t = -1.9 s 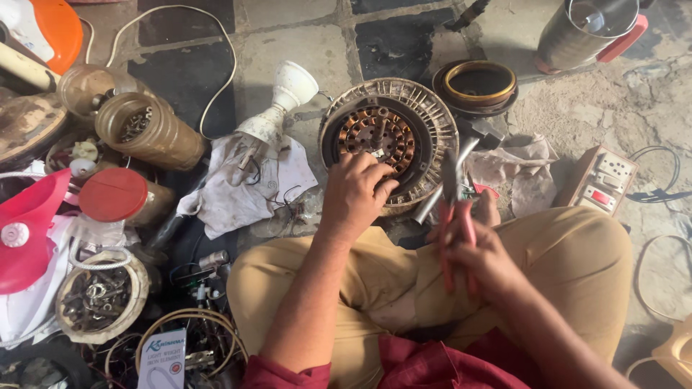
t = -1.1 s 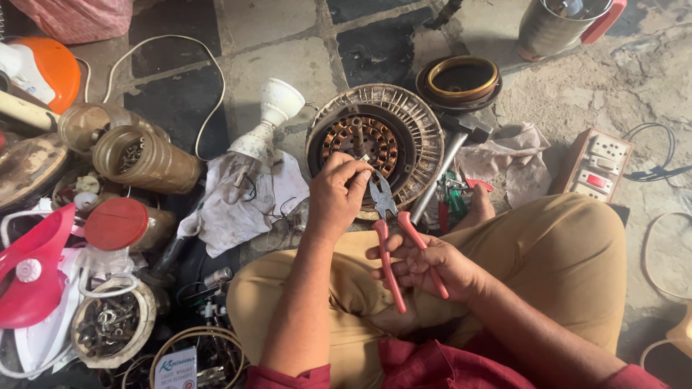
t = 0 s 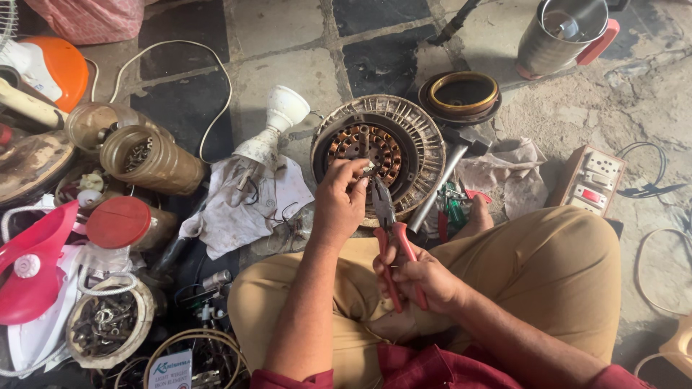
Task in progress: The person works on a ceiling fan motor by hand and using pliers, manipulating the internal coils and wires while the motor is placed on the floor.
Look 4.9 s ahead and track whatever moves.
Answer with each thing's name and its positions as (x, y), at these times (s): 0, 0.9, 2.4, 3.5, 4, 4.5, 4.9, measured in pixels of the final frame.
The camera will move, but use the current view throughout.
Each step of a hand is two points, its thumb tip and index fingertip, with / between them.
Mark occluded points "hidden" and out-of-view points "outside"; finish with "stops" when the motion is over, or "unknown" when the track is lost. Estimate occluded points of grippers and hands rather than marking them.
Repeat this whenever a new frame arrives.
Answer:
red-handled pliers: (391, 231) (470, 159) (462, 166) (427, 198) (416, 194) stops
left hand: (364, 180)/(365, 162) (376, 186)/(366, 178) (366, 184)/(360, 180) (358, 199)/(349, 177) (361, 189)/(355, 183) stops
right hand: (399, 278)/(389, 256) (462, 201)/(461, 186) (472, 202)/(468, 173) (447, 231)/(427, 200) (435, 217)/(415, 193) (440, 225)/(419, 197) (443, 225)/(420, 194)

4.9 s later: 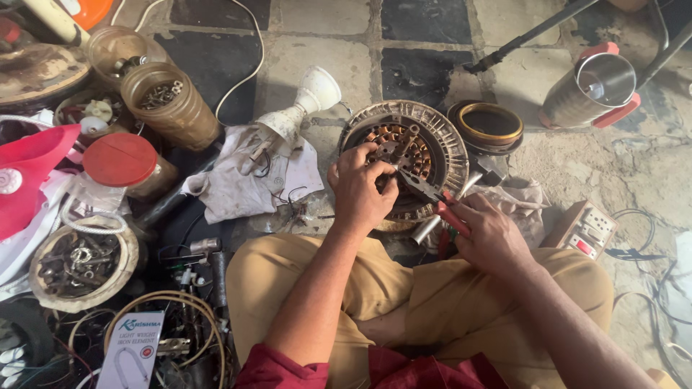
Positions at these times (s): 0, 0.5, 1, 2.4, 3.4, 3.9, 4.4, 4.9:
red-handled pliers: (443, 202) (443, 203) (452, 204) (445, 198) (447, 192) (443, 193) (443, 197) (579, 134)
left hand: (393, 183)/(388, 175) (397, 183)/(390, 173) (398, 181)/(392, 175) (393, 179)/(390, 172) (394, 170)/(394, 165) (398, 172)/(397, 168) (392, 171)/(391, 159) (391, 181)/(390, 171)
right hand: (462, 237)/(447, 203) (460, 235)/(446, 201) (458, 234)/(457, 213) (466, 230)/(448, 197) (468, 219)/(444, 195) (451, 209)/(438, 188) (466, 224)/(445, 191) (548, 186)/(554, 152)

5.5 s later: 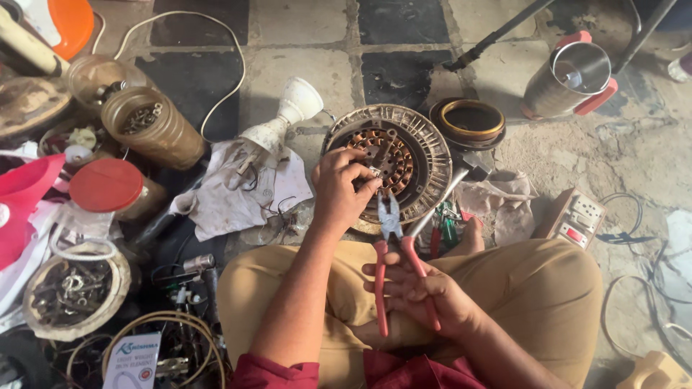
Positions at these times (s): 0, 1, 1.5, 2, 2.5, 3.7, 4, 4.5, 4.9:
red-handled pliers: (395, 247) (394, 234) (387, 235) (406, 222) (431, 218) (423, 201) (503, 151) (429, 217) (463, 191)
left hand: (379, 184)/(371, 177) (377, 177)/(371, 175) (377, 176)/(370, 175) (364, 176)/(369, 166) (374, 183)/(368, 179) (376, 184)/(370, 178) (372, 181)/(368, 177) (374, 177)/(367, 174) (380, 178)/(376, 176)
right hand: (420, 296)/(383, 256) (413, 276)/(395, 253) (397, 278)/(390, 260) (406, 271)/(403, 252) (436, 257)/(431, 224) (440, 230)/(427, 203) (491, 187)/(491, 167) (442, 250)/(433, 224) (462, 225)/(460, 190)

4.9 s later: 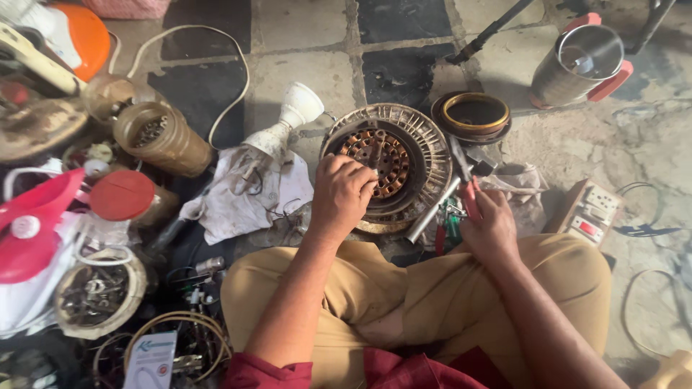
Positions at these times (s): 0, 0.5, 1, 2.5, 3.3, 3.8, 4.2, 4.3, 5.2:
red-handled pliers: (468, 188) (476, 178) (477, 179) (474, 181) (470, 181) (463, 186) (452, 201) (449, 205) (443, 197)
left hand: (376, 181)/(371, 179) (386, 177)/(374, 176) (381, 179)/(383, 173) (388, 170)/(384, 166) (380, 174)/(376, 152) (384, 175)/(377, 172) (386, 175)/(382, 170) (386, 174)/(384, 167) (386, 175)/(387, 177)
right hand: (469, 223)/(466, 187) (472, 214)/(470, 185) (475, 214)/(469, 185) (470, 218)/(467, 187) (468, 219)/(464, 189) (463, 222)/(465, 193) (460, 235)/(460, 213) (458, 241)/(455, 218) (462, 226)/(448, 198)

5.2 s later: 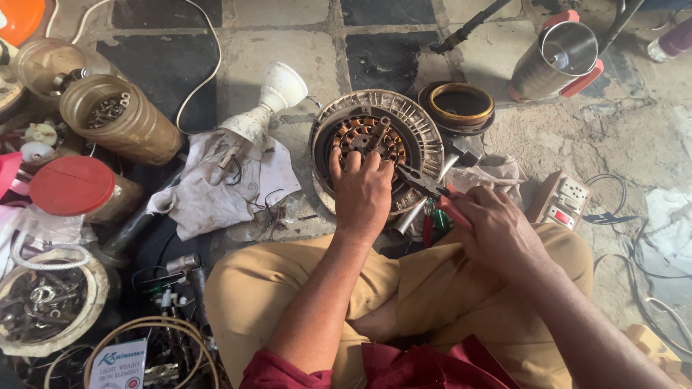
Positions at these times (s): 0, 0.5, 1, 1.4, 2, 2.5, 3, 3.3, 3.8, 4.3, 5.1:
red-handled pliers: (444, 197) (446, 196) (449, 197) (448, 196) (446, 195) (448, 198) (445, 198) (449, 197) (446, 174) (433, 164) (433, 164)
left hand: (385, 171)/(385, 173) (386, 172)/(387, 173) (387, 170)/(388, 172) (385, 170)/(387, 173) (385, 171)/(386, 173) (390, 169)/(393, 167) (384, 175)/(388, 169) (382, 176)/(381, 174) (379, 175)/(376, 176) (380, 178)/(377, 172) (377, 178)/(371, 171)
right hand: (464, 226)/(450, 198) (469, 221)/(453, 197) (478, 229)/(457, 195) (480, 227)/(452, 196) (478, 226)/(452, 194) (478, 225)/(453, 199) (467, 219)/(446, 203) (472, 223)/(453, 202) (451, 214)/(456, 190) (393, 181)/(404, 162) (389, 172)/(391, 168)

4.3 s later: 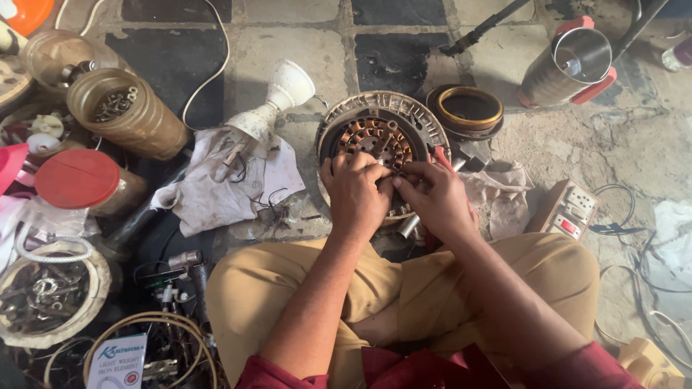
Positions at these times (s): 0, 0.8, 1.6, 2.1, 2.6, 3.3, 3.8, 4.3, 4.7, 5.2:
left hand: (390, 183)/(387, 177) (387, 183)/(381, 176) (386, 179)/(382, 177) (388, 182)/(384, 179) (388, 181)/(384, 176) (309, 179)/(305, 152) (367, 192)/(354, 162) (359, 188)/(355, 179) (357, 191)/(353, 181) (355, 189)/(355, 171)
right hand: (402, 187)/(413, 169) (398, 177)/(400, 174) (413, 191)/(409, 180) (412, 198)/(407, 174) (431, 225)/(430, 209) (436, 240)/(437, 226) (427, 242)/(426, 231) (384, 212)/(383, 181) (373, 194)/(369, 176) (377, 194)/(384, 185)

